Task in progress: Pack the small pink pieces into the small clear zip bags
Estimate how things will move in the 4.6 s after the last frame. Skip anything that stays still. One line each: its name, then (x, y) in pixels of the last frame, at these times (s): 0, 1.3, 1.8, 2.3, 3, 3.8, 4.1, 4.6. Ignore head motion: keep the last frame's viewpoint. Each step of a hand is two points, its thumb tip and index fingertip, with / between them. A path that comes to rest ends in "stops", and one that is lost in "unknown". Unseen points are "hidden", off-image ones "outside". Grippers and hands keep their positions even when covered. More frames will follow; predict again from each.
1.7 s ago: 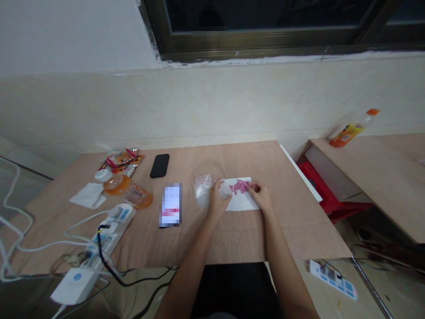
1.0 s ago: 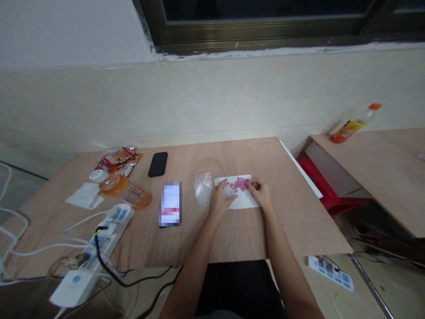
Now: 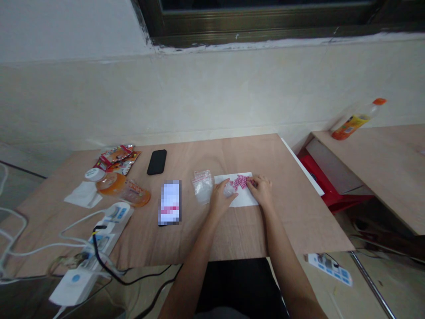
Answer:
right hand: (247, 181)/(247, 180) (246, 179)/(245, 179) (255, 179)/(254, 178) (255, 181)/(253, 180) (249, 180)/(247, 181) (256, 182)/(255, 182) (255, 185)/(254, 185) (254, 185)/(254, 186)

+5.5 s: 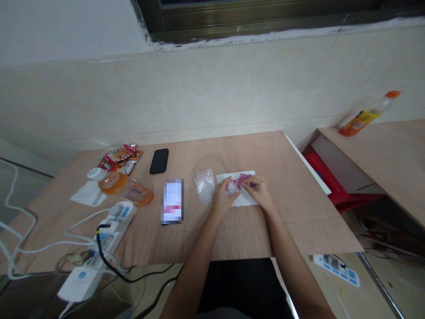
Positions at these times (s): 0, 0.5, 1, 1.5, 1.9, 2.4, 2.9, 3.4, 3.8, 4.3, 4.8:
right hand: (241, 184)/(241, 185) (237, 186)/(237, 188) (256, 183)/(256, 185) (257, 183)/(256, 184) (257, 182)/(256, 184) (243, 184)/(241, 185) (243, 183)/(241, 183) (256, 184)/(255, 185) (256, 185)/(256, 186) (248, 185)/(247, 186) (237, 186)/(236, 187)

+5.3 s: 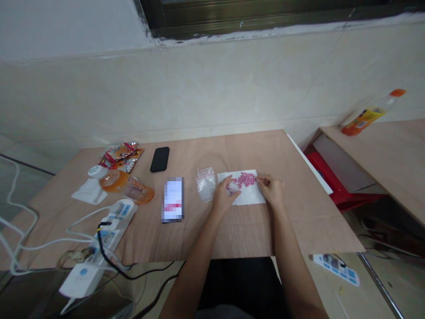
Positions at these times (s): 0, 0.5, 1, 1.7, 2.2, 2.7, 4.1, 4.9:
right hand: (258, 179)/(256, 179) (258, 179)/(256, 179) (256, 178)/(255, 179) (239, 185)/(237, 186) (255, 179)/(254, 179) (257, 180)/(255, 180) (244, 182)/(243, 183) (238, 185)/(238, 188)

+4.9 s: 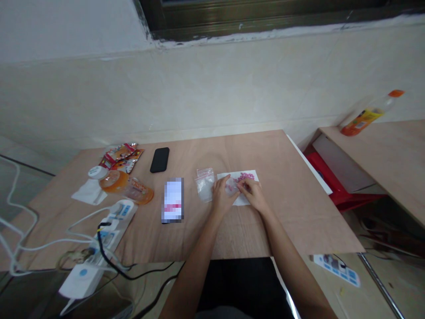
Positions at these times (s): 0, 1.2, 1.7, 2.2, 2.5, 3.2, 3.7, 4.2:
small clear zip bag: (231, 188) (236, 194) (235, 196) (236, 194) (251, 179) (230, 162) stops
left hand: (238, 191)/(230, 176) (233, 186)/(228, 181) (234, 187)/(229, 180) (230, 184)/(226, 174) (226, 182)/(222, 174) (221, 180)/(223, 179) (227, 183)/(226, 181) (212, 178)/(194, 173)
right hand: (238, 185)/(238, 188) (238, 186)/(239, 179) (236, 187)/(235, 183) (240, 183)/(239, 178) (262, 178)/(263, 171) (235, 150)/(237, 146) (241, 156)/(242, 152) (261, 176)/(260, 176)

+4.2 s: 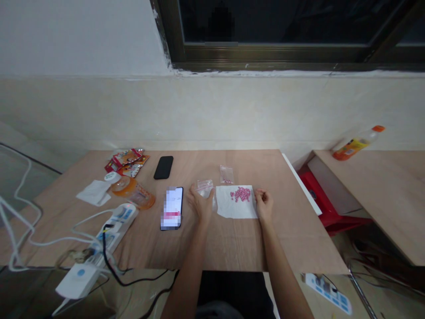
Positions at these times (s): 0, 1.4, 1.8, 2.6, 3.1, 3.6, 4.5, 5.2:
small clear zip bag: (205, 189) (208, 191) (226, 202) stops
left hand: (212, 190)/(195, 184) (217, 200)/(210, 190) (232, 206)/(228, 195) stops
right hand: (256, 192)/(256, 192) (253, 194)/(253, 194) (249, 202)/(249, 202) (237, 201)/(236, 202) (236, 199)/(234, 198) (233, 198)/(233, 200) (234, 192)/(233, 193) (233, 192)/(232, 193)

